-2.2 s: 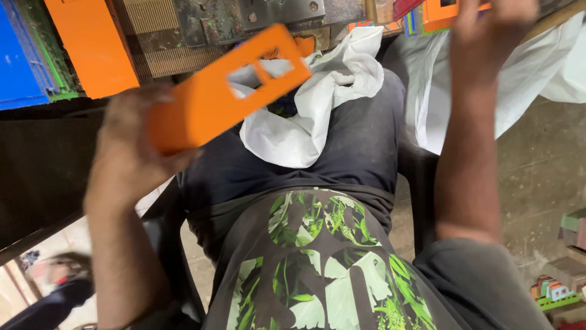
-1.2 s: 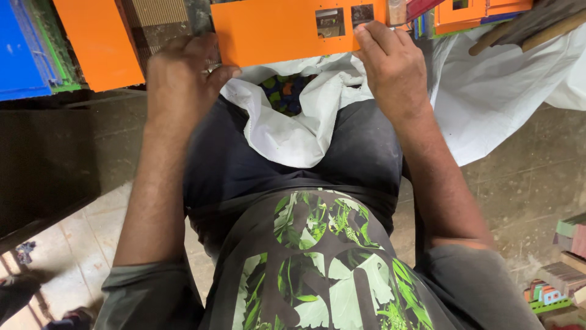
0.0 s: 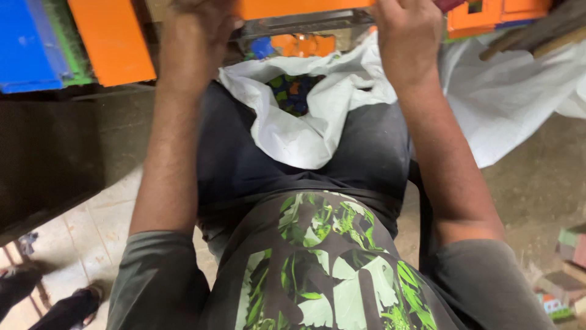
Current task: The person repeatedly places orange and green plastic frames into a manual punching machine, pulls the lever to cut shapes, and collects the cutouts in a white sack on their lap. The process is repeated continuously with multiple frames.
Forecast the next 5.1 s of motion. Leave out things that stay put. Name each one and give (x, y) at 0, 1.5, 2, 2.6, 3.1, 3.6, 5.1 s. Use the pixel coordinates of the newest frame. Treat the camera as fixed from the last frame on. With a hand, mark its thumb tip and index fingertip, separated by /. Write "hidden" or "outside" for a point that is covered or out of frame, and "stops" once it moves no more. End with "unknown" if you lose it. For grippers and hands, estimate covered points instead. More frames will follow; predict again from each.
orange plastic frame with square cutouts: (307, 6) hidden hidden (313, 45) (526, 77) (502, 23) (533, 14)
orange plastic frame with square cutouts: (112, 37) (112, 37) (112, 37) (112, 37) (114, 4) (108, 1) (325, 36)

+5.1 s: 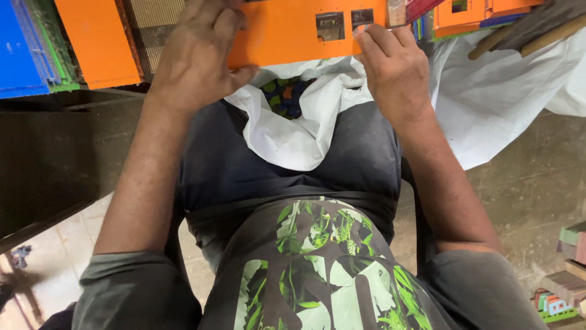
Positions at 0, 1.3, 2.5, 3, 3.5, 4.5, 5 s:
orange plastic frame with square cutouts: (307, 29) (297, 5) (291, 8) (286, 11) (298, 16) (504, 30) (514, 22)
orange plastic frame with square cutouts: (99, 39) (99, 39) (99, 39) (99, 39) (99, 39) outside outside
left hand: (248, 69)/(233, 29) (225, 27)/(214, 20) (222, 4)/(213, 7) outside/(204, 9) (223, 14)/(213, 29) (124, 63)/(72, 50) (131, 69)/(74, 47)
right hand: (365, 53)/(362, 35) (374, 12)/(371, 9) unknown

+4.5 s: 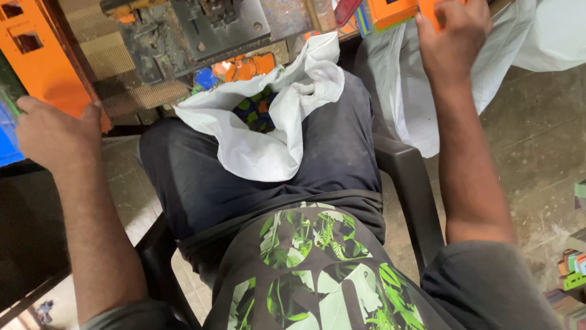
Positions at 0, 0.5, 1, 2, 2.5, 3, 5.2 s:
orange plastic frame with square cutouts: (438, 9) outside outside outside stops
orange plastic frame with square cutouts: (41, 57) (43, 64) (69, 82) (221, 39) (216, 25) (207, 17) (224, 40)
left hand: (92, 113)/(40, 112) (99, 117)/(39, 110) (94, 151)/(24, 139) (190, 79)/(150, 58) (188, 56)/(155, 54) (181, 55)/(156, 50) (201, 72)/(163, 51)

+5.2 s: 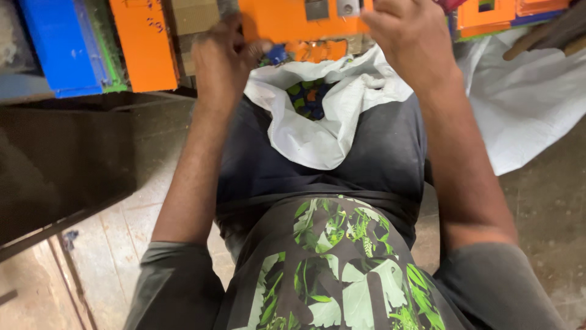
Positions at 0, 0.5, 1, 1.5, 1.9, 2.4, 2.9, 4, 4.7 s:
orange plastic frame with square cutouts: (307, 18) (502, 76) (517, 16) (522, 8) outside stops
orange plastic frame with small handwriting: (145, 39) (141, 24) (140, 15) (222, 98) (322, 47) (316, 34) (318, 27) outside outside
left hand: (274, 47)/(243, 19) (180, 58)/(127, 37) (167, 80)/(120, 64) (201, 156)/(167, 114) (269, 94)/(260, 51) (263, 75)/(247, 34) (265, 67)/(249, 33) (299, 26)/(288, 1) (311, 18)/outside
right hand: (375, 28)/(372, 20) (489, 159)/(504, 139) (508, 17)/(511, 18) unknown

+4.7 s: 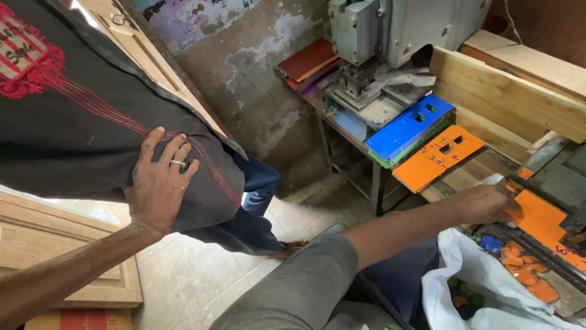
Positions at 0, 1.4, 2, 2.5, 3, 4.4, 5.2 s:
orange plastic frame with small handwriting: (549, 225) (537, 223) outside outside hidden outside outside
orange plastic frame marked 38: (438, 158) (438, 158) (409, 126) (418, 126) (399, 150) (540, 242) (527, 250)
left hand: (513, 226)/(522, 213) (482, 197)/(485, 185) (398, 155)/(392, 122) (392, 155)/(389, 129) (369, 175)/(366, 147) (458, 214)/(476, 201) (445, 221)/(462, 209)
right hand: (503, 199)/(506, 187) (570, 287)/(575, 275) outside outside unknown

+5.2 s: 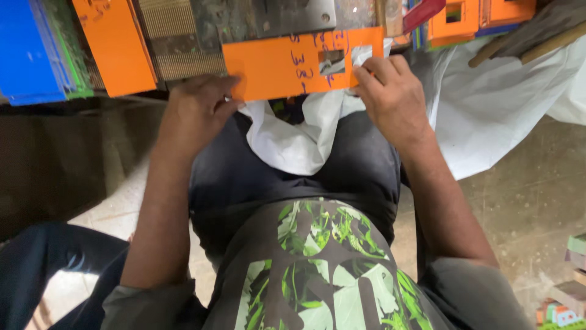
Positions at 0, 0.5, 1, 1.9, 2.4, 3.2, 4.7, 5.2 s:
orange plastic frame marked 38: (304, 64) (306, 61) (305, 58) (302, 32) (297, 16) (298, 6) (290, 10) (288, 13)
left hand: (240, 102)/(234, 76) (241, 99)/(235, 71) (242, 96)/(232, 66) (245, 71)/(232, 41) (240, 40)/(234, 13) (240, 31)/(235, 2) (242, 19)/(236, 14) unknown
right hand: (355, 90)/(356, 70) (355, 90)/(359, 67) (353, 87)/(358, 65) (366, 54)/(363, 41) (371, 29)/(367, 18) (367, 21)/(365, 10) (373, 13)/outside (369, 11)/outside

